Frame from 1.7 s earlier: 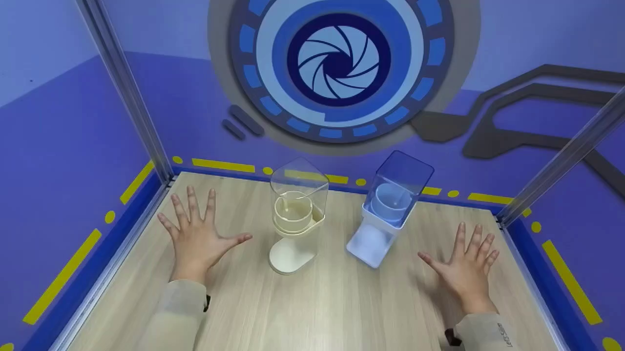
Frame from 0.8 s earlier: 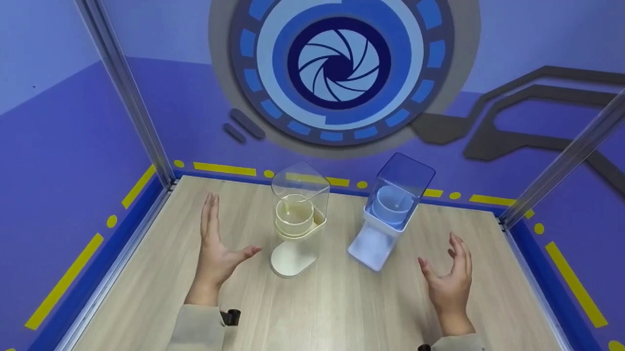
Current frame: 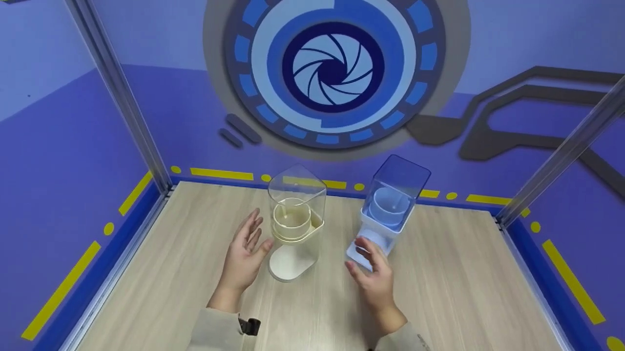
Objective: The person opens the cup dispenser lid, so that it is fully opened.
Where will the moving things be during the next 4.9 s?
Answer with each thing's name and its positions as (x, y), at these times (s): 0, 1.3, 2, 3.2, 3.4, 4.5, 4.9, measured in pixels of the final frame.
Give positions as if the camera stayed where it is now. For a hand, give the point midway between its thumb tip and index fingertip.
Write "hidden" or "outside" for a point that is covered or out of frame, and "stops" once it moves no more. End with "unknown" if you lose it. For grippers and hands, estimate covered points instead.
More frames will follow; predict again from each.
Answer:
cream cup dispenser stand: (294, 241) (293, 241) (296, 250) (301, 259) stops
clear dispenser lid: (297, 198) (298, 199) (300, 207) (304, 215) stops
left hand: (269, 227) (278, 229) (285, 244) (289, 236) (296, 239) (290, 227) (291, 231)
right hand: (357, 252) (315, 233) (306, 239) (312, 244) stops

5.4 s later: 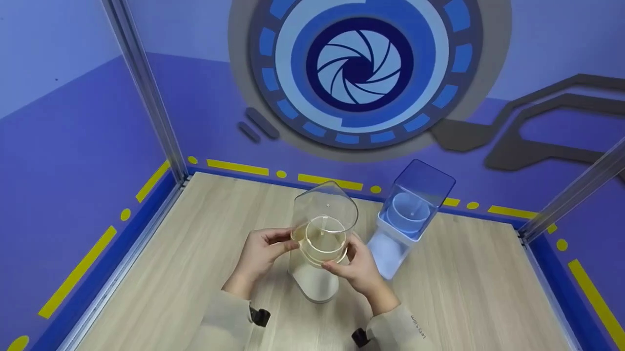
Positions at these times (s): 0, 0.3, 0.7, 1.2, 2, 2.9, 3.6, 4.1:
cream cup dispenser stand: (319, 259) (323, 262) (326, 264) (326, 264) (323, 265) (315, 280) stops
clear dispenser lid: (325, 215) (329, 220) (333, 223) (332, 222) (331, 225) (321, 242) stops
left hand: (302, 240) (305, 250) (310, 257) (303, 248) (321, 252) (313, 268) stops
right hand: (328, 252) (335, 256) (338, 253) (346, 245) (334, 246) (323, 264) (327, 238) (327, 239)

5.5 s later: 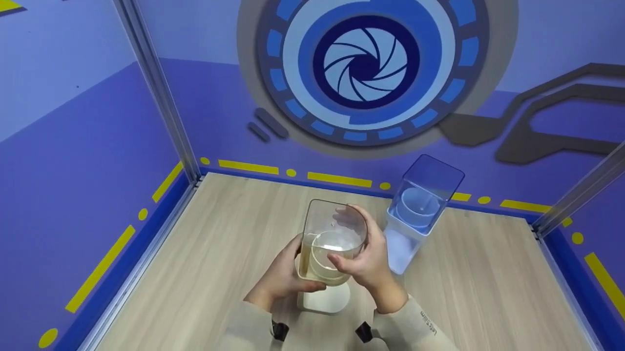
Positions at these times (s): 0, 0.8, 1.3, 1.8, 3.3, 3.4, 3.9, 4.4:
clear dispenser lid: (333, 238) (335, 235) (337, 232) (349, 213) (334, 204) (333, 207) (327, 219) (328, 219)
right hand: (338, 233) (341, 230) (342, 232) (358, 212) (343, 205) (341, 209) (336, 219) (341, 220)

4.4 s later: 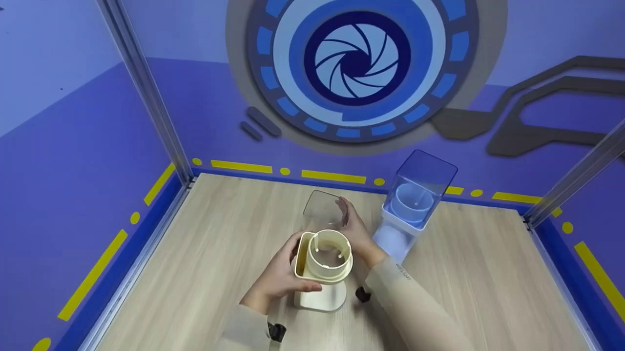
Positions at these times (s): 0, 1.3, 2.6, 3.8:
blue cup dispenser stand: (401, 225) (401, 225) (405, 224) (409, 240)
translucent blue dispenser lid: (420, 186) (420, 186) (420, 185) (423, 201)
left hand: (320, 261) (355, 230) (391, 214) (396, 229)
right hand: (336, 217) (430, 231) (431, 211) (428, 225)

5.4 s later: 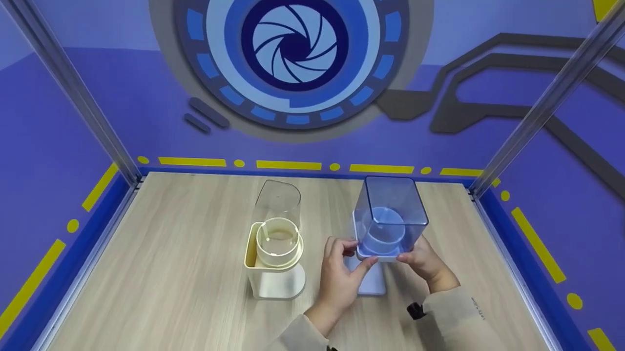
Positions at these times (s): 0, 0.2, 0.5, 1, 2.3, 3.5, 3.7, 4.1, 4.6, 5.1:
left hand: (371, 253) (360, 245) (347, 225) (356, 219) (357, 235) (368, 254) (369, 246) (373, 236) stops

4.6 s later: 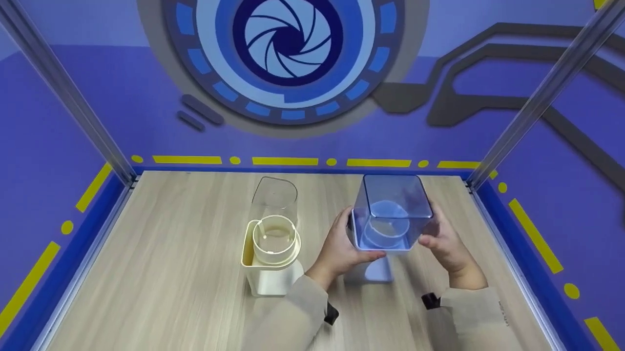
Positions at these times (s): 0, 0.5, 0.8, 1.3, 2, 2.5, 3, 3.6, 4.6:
translucent blue dispenser lid: (392, 211) (392, 210) (391, 211) (392, 209) (394, 205) (399, 200) (420, 193) (457, 196) (458, 209)
right hand: (415, 215) (407, 201) (406, 203) (407, 199) (409, 194) (417, 189) (440, 181) (481, 185) (476, 199)

